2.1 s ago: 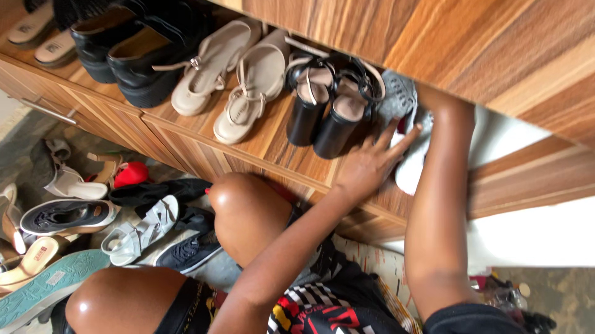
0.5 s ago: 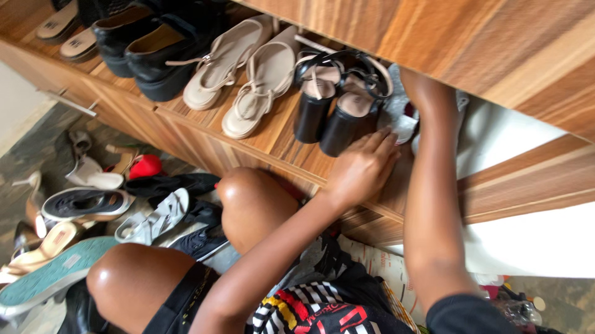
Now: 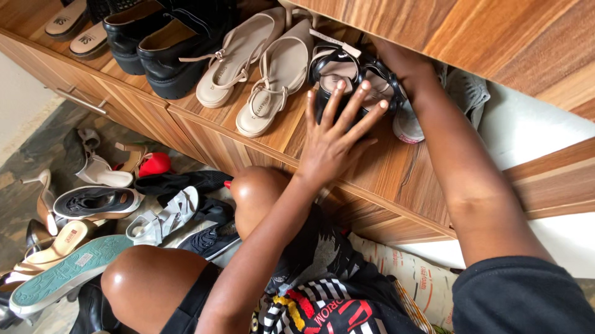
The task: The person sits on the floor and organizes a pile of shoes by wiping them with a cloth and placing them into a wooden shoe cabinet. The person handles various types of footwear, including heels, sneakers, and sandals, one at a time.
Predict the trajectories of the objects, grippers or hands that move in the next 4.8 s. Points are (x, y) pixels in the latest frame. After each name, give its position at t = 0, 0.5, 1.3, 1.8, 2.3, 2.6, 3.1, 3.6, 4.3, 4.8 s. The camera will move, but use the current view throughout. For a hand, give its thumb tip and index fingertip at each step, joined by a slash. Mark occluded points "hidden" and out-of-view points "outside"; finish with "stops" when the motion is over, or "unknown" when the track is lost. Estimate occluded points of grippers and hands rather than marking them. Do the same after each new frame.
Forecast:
black block-heel sandal: (334, 79) (333, 78) (332, 75) (332, 73) (332, 72) (335, 72) (336, 74) (334, 69) (335, 72) (342, 66)
black block-heel sandal: (377, 93) (376, 86) (376, 85) (378, 85) (377, 85) (381, 87) (381, 87) (382, 82) (381, 85) (385, 79)
left hand: (376, 139)/(385, 103) (368, 135)/(376, 99) (368, 133)/(376, 100) (368, 134)/(376, 100) (367, 133)/(376, 98) (370, 135)/(380, 100) (371, 135)/(381, 100) (370, 133)/(378, 98) (371, 132)/(381, 96) (380, 126)/(387, 87)

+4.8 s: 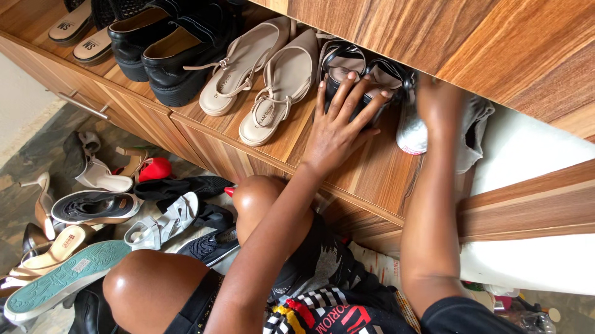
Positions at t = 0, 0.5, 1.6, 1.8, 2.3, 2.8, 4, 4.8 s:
grey sneaker: (402, 125) (410, 138) (417, 121) stops
black block-heel sandal: (382, 85) (380, 92) (370, 108) (356, 114) (367, 99) stops
beige slingback flat: (242, 66) (242, 66) (242, 66) (242, 66) (230, 65) (230, 63) (233, 51) (213, 50)
beige slingback flat: (278, 91) (278, 91) (278, 91) (278, 91) (264, 96) (259, 88) (258, 77) (237, 78)
left hand: (378, 131)/(385, 93) (385, 128)/(391, 88) (321, 124)/(297, 71) (266, 135)/(227, 89) (263, 131)/(222, 92) (257, 127)/(218, 91) (260, 145)/(215, 87) (208, 103)/(180, 67)

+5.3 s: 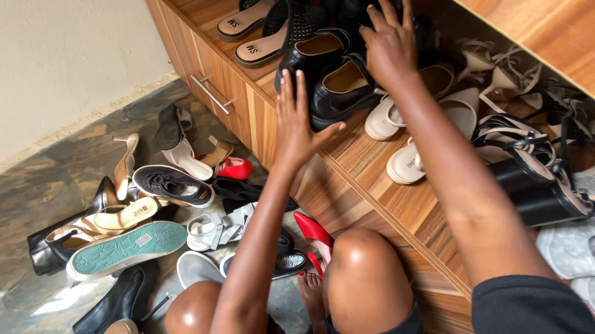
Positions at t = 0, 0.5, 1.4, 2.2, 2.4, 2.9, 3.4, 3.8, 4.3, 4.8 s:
black chunky loafer: (314, 56) (312, 53) (315, 54) (328, 47) (329, 48) (327, 47) (325, 46) (326, 44) (324, 45) (320, 50)
black chunky loafer: (344, 90) (345, 87) (348, 86) (360, 80) (361, 80) (364, 71) (365, 70) (365, 67) stops
left hand: (345, 126)/(294, 70) (344, 121)/(296, 70) (342, 122)/(297, 72) (316, 131)/(285, 75) (317, 129)/(288, 75) (313, 118)/(292, 78) (319, 121)/(294, 77) (321, 120)/(297, 78) (322, 119)/(297, 76) (325, 112)/(296, 72)
right hand: (371, 40)/(364, 32) (387, 36)/(375, 24) (396, 28)/(386, 20) (294, 92)/(292, 69) (297, 87)/(295, 66) (303, 86)/(295, 62) (305, 85)/(292, 56) (303, 91)/(292, 55) (311, 92)/(295, 52) (316, 95)/(330, 44)

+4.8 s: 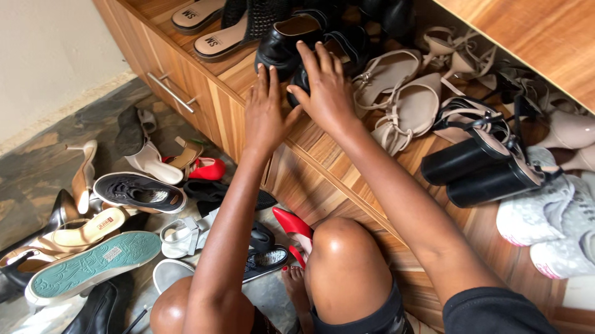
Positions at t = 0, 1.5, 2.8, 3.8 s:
grey sneaker: (535, 206) (535, 206) (526, 183) (517, 181)
grey sneaker: (567, 237) (567, 237) (573, 199) (543, 204)
black block-heel sandal: (465, 148) (465, 148) (486, 138) (466, 125)
black block-heel sandal: (496, 178) (502, 169) (499, 159) (499, 159)
beige slingback flat: (409, 113) (429, 118) (406, 119) (406, 119)
black chunky loafer: (337, 58) (318, 64) stops
left hand: (301, 107)/(268, 68) (432, 183)/(426, 133) (479, 191)/(465, 125) (447, 156)/(449, 112)
right hand: (291, 90)/(302, 37) (495, 172)/(534, 146) (515, 213)/(540, 193) (502, 162)/(531, 137)

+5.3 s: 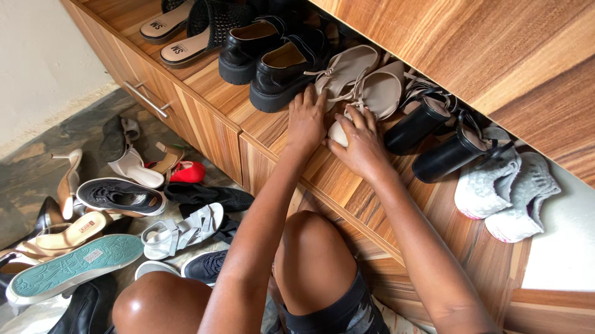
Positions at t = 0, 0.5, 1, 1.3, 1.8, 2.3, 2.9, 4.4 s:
beige slingback flat: (344, 74) (337, 74) (328, 71) (324, 71) (321, 68) (323, 68) (321, 71) (319, 82)
beige slingback flat: (372, 100) (354, 109) (354, 109) (354, 109) (354, 109) (354, 109) (354, 109) (358, 105)
left hand: (319, 119)/(323, 86) (326, 116)/(321, 89) (323, 115)/(316, 89) (320, 115)/(315, 88) (319, 115)/(314, 89) (320, 114)/(315, 88) (315, 116)/(313, 90) (315, 126)/(308, 89)
right hand: (330, 145)/(340, 116) (356, 77)/(368, 48) (381, 49)/(387, 27) (386, 39)/(398, 27) (385, 49)/(398, 24) (406, 54)/(416, 26) (430, 68)/(432, 37) (319, 124)/(313, 91)

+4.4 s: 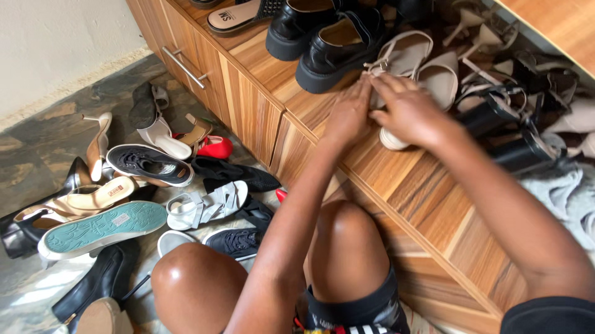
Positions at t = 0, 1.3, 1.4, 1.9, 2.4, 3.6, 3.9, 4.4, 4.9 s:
beige slingback flat: (400, 60) (375, 66) stops
black chunky loafer: (299, 23) (299, 23) (299, 23) (299, 23) (289, 36) (319, 11) (323, 9) (327, 5) (331, 2)
black chunky loafer: (339, 48) (339, 48) (339, 48) (339, 48) (345, 49) (353, 42) (357, 39) (359, 33) (364, 30)
left hand: (367, 113)/(367, 71) (351, 105)/(348, 84) (350, 104)/(346, 82) (344, 101)/(339, 80) (330, 115)/(329, 102) (313, 119)/(312, 116) stops
right hand: (376, 111)/(374, 74) (379, 6)/outside (385, 2)/outside outside (282, 48)/(287, 12) (281, 54)/(273, 36) (284, 53)/(278, 37) (289, 52)/(280, 34) (295, 52)/(284, 32)

